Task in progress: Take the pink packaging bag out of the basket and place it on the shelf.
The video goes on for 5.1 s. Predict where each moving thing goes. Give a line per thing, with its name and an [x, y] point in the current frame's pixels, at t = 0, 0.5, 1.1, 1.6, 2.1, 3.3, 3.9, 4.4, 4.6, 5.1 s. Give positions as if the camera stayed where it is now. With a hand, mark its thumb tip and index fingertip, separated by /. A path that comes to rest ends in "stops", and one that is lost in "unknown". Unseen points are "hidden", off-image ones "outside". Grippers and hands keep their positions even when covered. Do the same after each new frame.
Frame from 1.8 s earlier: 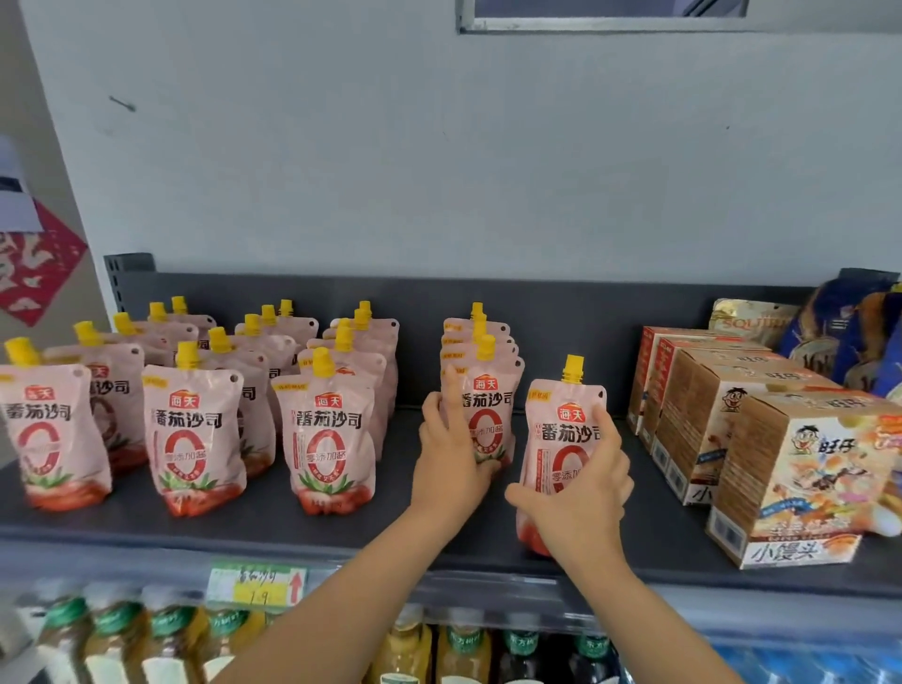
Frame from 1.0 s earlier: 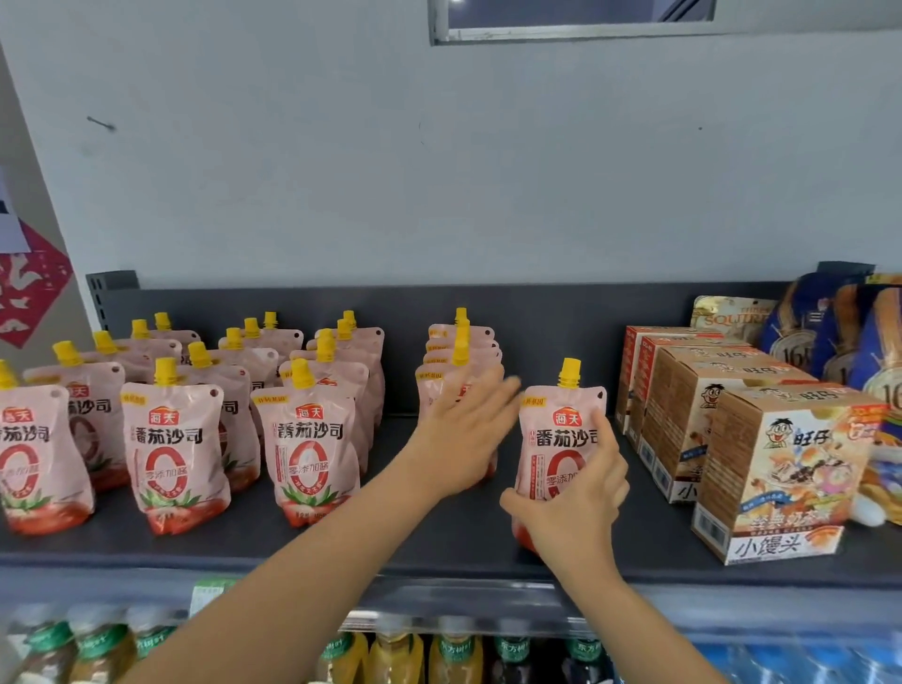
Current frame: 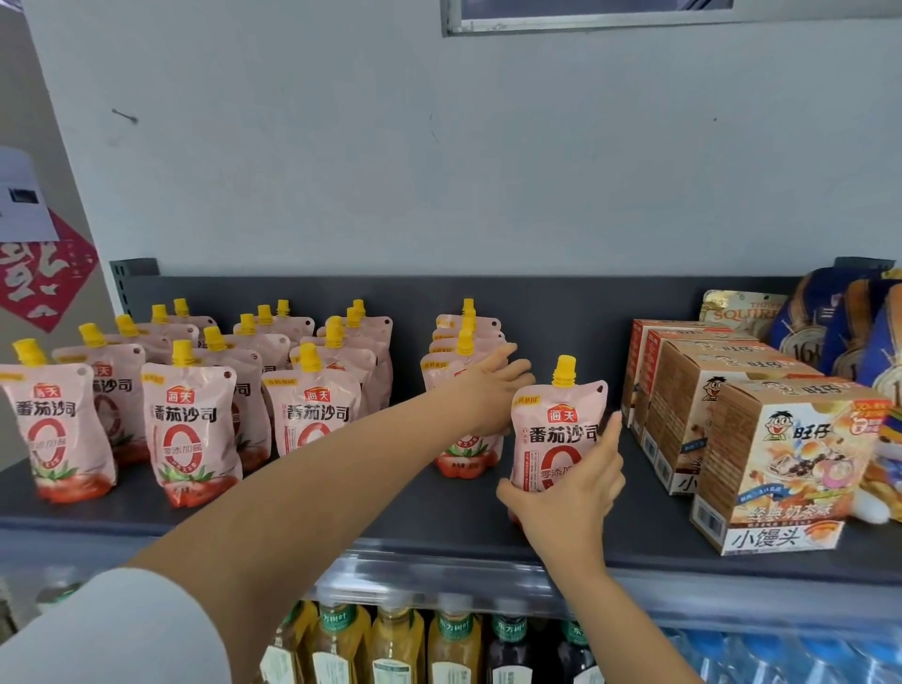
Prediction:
pink ketchup pouch with yellow cap: [555, 454] [551, 451] [482, 458] [459, 441] [463, 437] stops
pink ketchup pouch with yellow cap: [317, 419] [317, 419] [317, 419] [317, 419] [317, 419] [317, 419] [311, 437] stops
left hand: [512, 421]/[539, 386] [490, 433]/[509, 422] [439, 431]/[448, 445] [420, 411]/[430, 419] [417, 440]/[435, 421] [266, 395]/[273, 380] [274, 377]/[284, 393] [276, 378]/[295, 381] [279, 371]/[298, 375] [289, 452]/[294, 438]
right hand: [498, 483]/[605, 411] [486, 476]/[584, 417] [508, 441]/[521, 425] [485, 424]/[497, 426] [471, 459]/[480, 427] [363, 427]/[368, 408] [354, 411]/[342, 421] [347, 403]/[347, 406] [346, 378]/[337, 386] [317, 468]/[338, 433]

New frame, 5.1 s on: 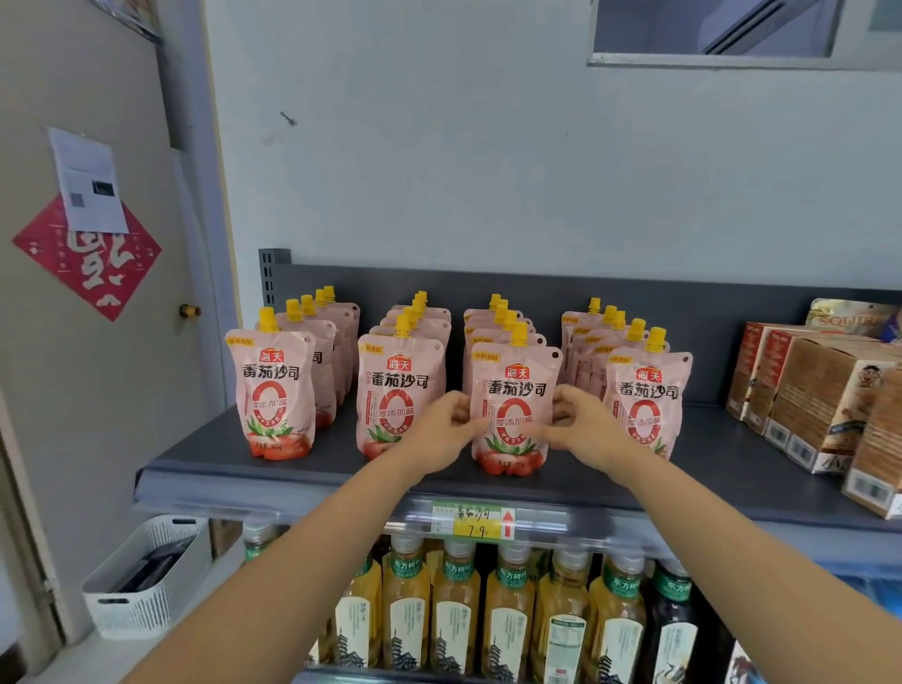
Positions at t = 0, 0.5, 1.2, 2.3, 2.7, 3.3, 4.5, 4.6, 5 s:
left hand: [489, 419]/[482, 409] [472, 435]/[480, 435] [382, 398]/[342, 364] [359, 407]/[370, 412] [358, 407]/[369, 415] [361, 407]/[370, 417] [362, 405]/[373, 403] stops
right hand: [522, 432]/[531, 404] [508, 460]/[527, 416] [447, 427]/[447, 405] [422, 418]/[441, 424] [421, 422]/[442, 427] [418, 420]/[436, 419] [483, 414]/[557, 397] [479, 415]/[550, 399] [474, 415]/[541, 397]

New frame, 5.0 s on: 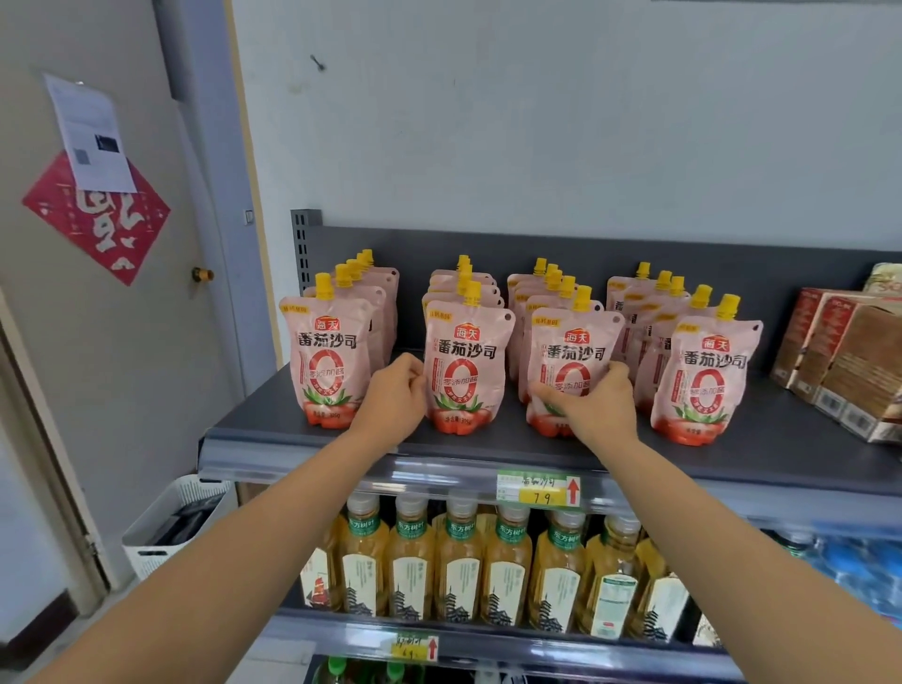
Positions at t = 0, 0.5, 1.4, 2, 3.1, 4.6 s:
left hand: [422, 375]/[425, 376] [360, 355]/[363, 322] [292, 322]/[301, 326] [299, 327]/[315, 325] [304, 412]/[314, 404] [327, 406]/[317, 373]
right hand: [534, 384]/[599, 366] [407, 379]/[415, 356] [368, 332]/[365, 330] [364, 325]/[354, 326] [355, 418]/[363, 418] [379, 397]/[386, 381]

